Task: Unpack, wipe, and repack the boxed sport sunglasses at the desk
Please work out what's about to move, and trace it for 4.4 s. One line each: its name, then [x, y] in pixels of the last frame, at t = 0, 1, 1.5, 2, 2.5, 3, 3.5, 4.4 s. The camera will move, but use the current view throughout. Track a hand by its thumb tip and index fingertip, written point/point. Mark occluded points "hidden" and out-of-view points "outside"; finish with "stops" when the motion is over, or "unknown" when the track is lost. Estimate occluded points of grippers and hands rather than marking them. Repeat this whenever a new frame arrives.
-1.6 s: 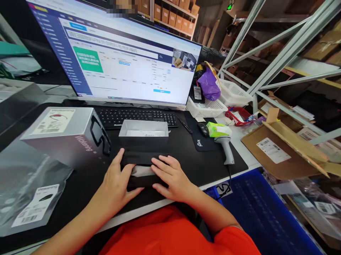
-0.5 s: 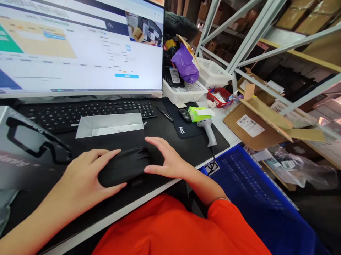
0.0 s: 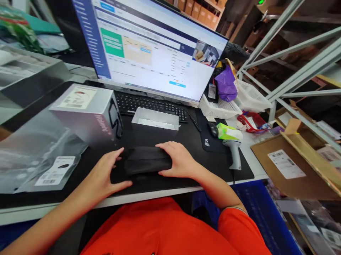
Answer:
black zippered glasses case: [148, 160] [149, 167] [140, 161] [150, 166] [152, 164] [172, 157] [175, 157] hidden
left hand: [130, 176]/[123, 151] [123, 169]/[126, 164] unknown
right hand: [159, 173]/[154, 147] [163, 178]/[154, 151] [155, 165]/[143, 143] [139, 165]/[140, 154] [170, 154]/[166, 148] [193, 152]/[185, 145] [188, 126]/[182, 130] unknown

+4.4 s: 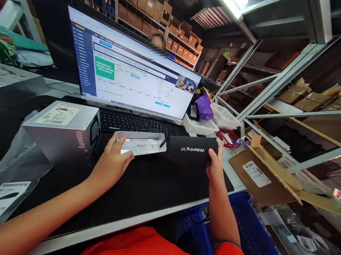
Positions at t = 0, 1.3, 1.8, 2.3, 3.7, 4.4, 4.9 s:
black zippered glasses case: hidden [139, 170] [142, 172] [159, 159] [162, 167] hidden hidden
white inner box tray: [141, 146] [141, 174] [142, 175] [153, 165] [163, 170] hidden hidden
printed sunglasses box sleeve: [65, 135] [65, 135] [80, 131] [106, 147] [123, 153] [131, 155] [138, 156]
gray barcode scanner: [215, 166] [215, 166] [215, 166] [215, 166] [215, 166] [215, 166] [213, 159]
left hand: [132, 154]/[131, 158] [126, 185]/[129, 170] [76, 126]/[23, 113] [88, 138]/[76, 141] [111, 151]/[95, 152] unknown

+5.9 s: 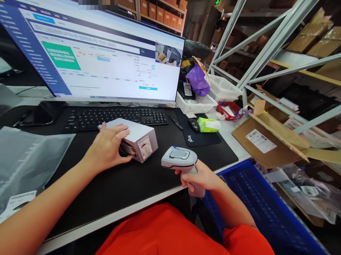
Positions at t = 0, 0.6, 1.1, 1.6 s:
printed sunglasses box sleeve: [132, 139] [127, 149] [122, 150] [122, 150]
gray barcode scanner: [184, 165] [167, 171] [82, 230] [69, 197]
translucent plastic bag with label: [27, 169] [27, 169] outside [10, 162]
left hand: [130, 153]/[128, 132] [127, 163]/[133, 145] [19, 159]/outside outside
right hand: [180, 179]/[177, 175] [170, 189]/[158, 176] outside/[111, 229] [82, 214]/[102, 197]

